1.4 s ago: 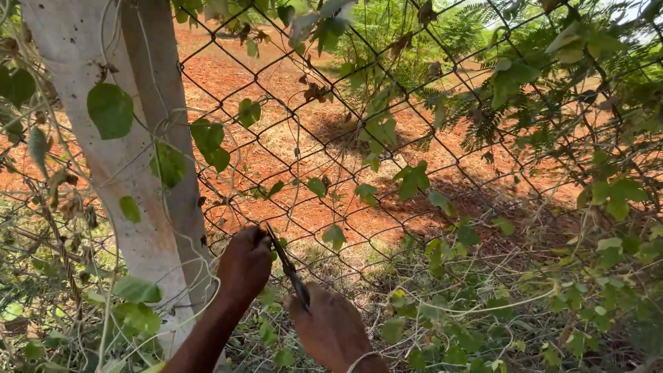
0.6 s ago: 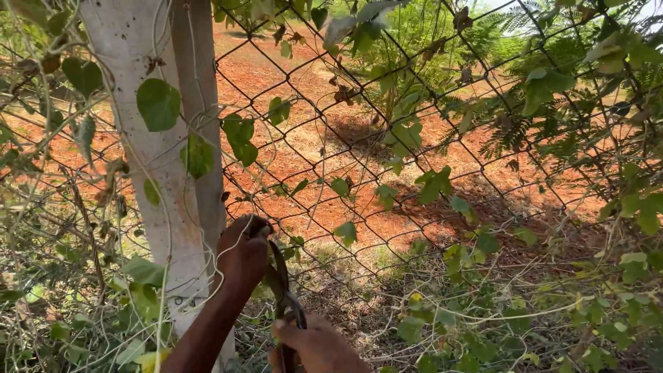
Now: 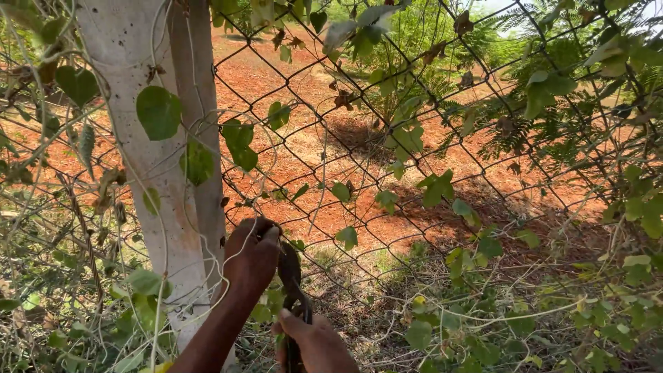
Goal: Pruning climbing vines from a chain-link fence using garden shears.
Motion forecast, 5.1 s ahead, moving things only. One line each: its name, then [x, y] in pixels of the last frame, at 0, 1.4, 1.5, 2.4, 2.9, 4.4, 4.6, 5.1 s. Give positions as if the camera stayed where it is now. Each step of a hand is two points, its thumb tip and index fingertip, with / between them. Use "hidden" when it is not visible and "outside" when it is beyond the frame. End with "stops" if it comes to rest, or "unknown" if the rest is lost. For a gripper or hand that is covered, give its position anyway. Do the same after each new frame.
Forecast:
black garden shears: [292, 287] [323, 258] [317, 262] [297, 271] [293, 264] [282, 271] [279, 278] [232, 248]
left hand: [274, 228]/[276, 230] [294, 223]/[294, 222] [288, 230]/[284, 231] [272, 253]/[269, 251] [270, 243]/[272, 238] [274, 215]/[277, 197] [265, 220]/[272, 185] [187, 183]/[165, 128]
right hand: [285, 311]/[281, 331] [318, 271]/[330, 291] [315, 279]/[327, 295] [296, 295]/[315, 319] [288, 284]/[296, 301] [270, 288]/[275, 306] [260, 282]/[269, 302] [231, 283]/[238, 297]

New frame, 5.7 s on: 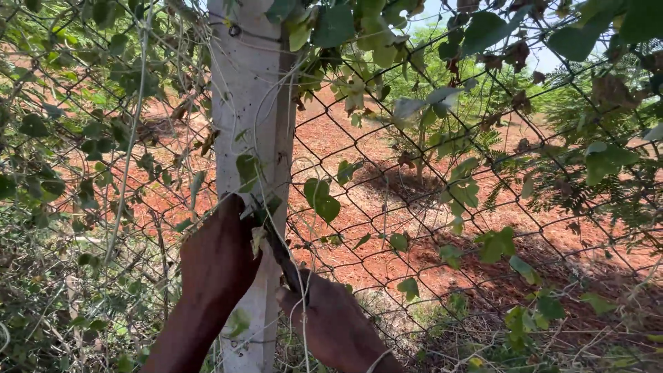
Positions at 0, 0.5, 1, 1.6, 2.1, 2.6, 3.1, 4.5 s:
black garden shears: [285, 261] [284, 261] [281, 246] [282, 249] [276, 243] [258, 234] [290, 252] [298, 262]
left hand: [255, 234]/[240, 214] [238, 244]/[241, 225] [249, 248]/[251, 232] [231, 241]/[235, 220] [209, 227]/[206, 209] [204, 248]/[207, 222] [229, 236]/[242, 223] [255, 230]/[267, 218]
right hand: [280, 293]/[294, 298] [282, 296]/[292, 297] [279, 276]/[295, 280] [283, 290]/[291, 290] [276, 280]/[293, 295] [254, 266]/[263, 271] [288, 281]/[302, 290] [291, 290]/[309, 306]

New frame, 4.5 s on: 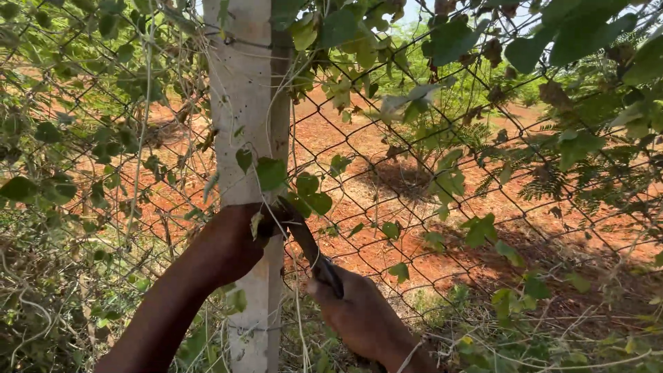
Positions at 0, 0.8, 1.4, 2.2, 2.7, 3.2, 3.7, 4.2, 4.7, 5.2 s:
black garden shears: [316, 259] [316, 268] [308, 267] [291, 269] [285, 275] [279, 273] [275, 271] [293, 264] [290, 253] [285, 254]
left hand: [274, 227]/[285, 216] [266, 239]/[268, 236] [263, 239]/[270, 237] [239, 244]/[250, 241] [239, 246]/[244, 241] [234, 238]/[232, 238] [233, 246]/[234, 245] [246, 224]/[244, 222] [248, 193]/[251, 197] [251, 208]/[253, 210]
right hand: [310, 286]/[326, 302] [311, 291]/[316, 307] [332, 293]/[318, 306] [294, 306]/[302, 294] [283, 302]/[295, 310] [277, 301]/[290, 315] [275, 298]/[283, 306] [289, 291]/[298, 277] [275, 286]/[284, 270] [281, 285]/[295, 268]

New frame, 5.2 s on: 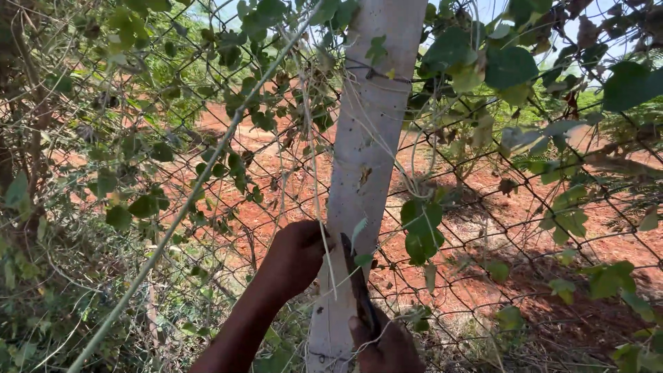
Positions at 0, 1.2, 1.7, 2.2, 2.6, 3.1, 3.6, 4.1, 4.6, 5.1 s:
black garden shears: [359, 288] [333, 299] [337, 305] [344, 294] [341, 280] [322, 285] [314, 279] [318, 281] [297, 267] [298, 262]
left hand: [334, 243]/[333, 244] [324, 234]/[324, 252] [324, 237]/[322, 257] [323, 231]/[328, 259] [303, 219]/[314, 273] [318, 247]/[314, 258] [313, 246]/[302, 229] [285, 243]/[269, 216] [263, 235]/[266, 233] [258, 228]/[270, 220]
right hand: [358, 322]/[369, 303] [325, 327]/[327, 341] [332, 333]/[334, 345] [334, 318]/[336, 333] [334, 305]/[343, 320] [317, 309]/[326, 310] [307, 305]/[311, 309] [309, 309]/[328, 328] [291, 297]/[294, 302] [293, 286]/[307, 287]

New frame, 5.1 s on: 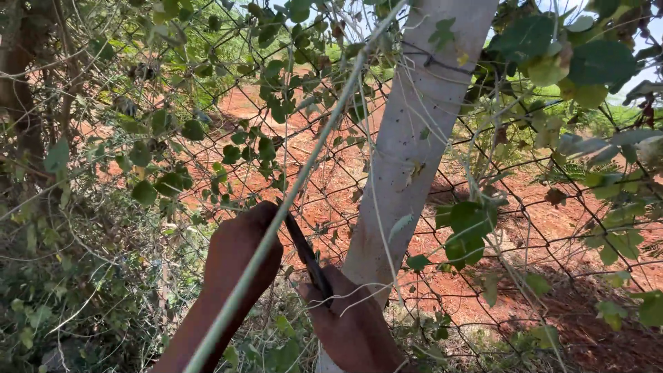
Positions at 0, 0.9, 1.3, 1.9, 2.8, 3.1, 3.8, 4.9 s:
black garden shears: [309, 259] [308, 268] [326, 275] [331, 282] [344, 283] [347, 264] [354, 274] [326, 265]
left hand: [269, 222]/[281, 213] [273, 236]/[293, 225] [296, 239]/[313, 232] [294, 244]/[315, 233] [317, 246]/[328, 235] [318, 259]/[328, 246] [342, 275]/[344, 237] [349, 297]/[352, 275]
right hand: [303, 285]/[317, 287] [299, 300]/[309, 299] [318, 302]/[332, 310] [320, 311]/[335, 324] [332, 310]/[342, 322] [338, 287]/[346, 296] [346, 300]/[359, 311] [330, 299]/[342, 292]

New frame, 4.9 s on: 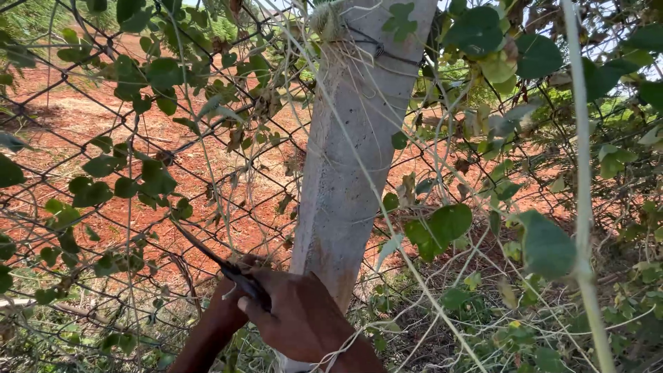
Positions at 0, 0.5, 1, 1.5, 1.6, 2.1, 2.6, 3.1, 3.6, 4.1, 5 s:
black garden shears: [230, 270] [259, 272] [267, 278] [258, 270] [254, 264] [248, 261] [248, 264] [210, 260] [188, 252] [202, 252] [183, 249]
left hand: [264, 291]/[262, 269] [225, 249]/[226, 258] [213, 244]/[218, 245] [208, 245]/[210, 249] [210, 243]/[211, 249] [206, 246]/[212, 247] [199, 246]/[210, 244] [154, 251]/[164, 251] [136, 241]/[144, 242] [151, 237]/[132, 218] [147, 245]/[147, 253]
right hand: [242, 303]/[253, 291] [255, 303]/[271, 297] [268, 313]/[289, 317] [265, 301]/[291, 308] [256, 289]/[276, 298] [242, 287]/[267, 295] [249, 288]/[270, 285] [218, 286]/[239, 280] [197, 275]/[220, 274] [204, 272]/[221, 254] [186, 268]/[219, 264]

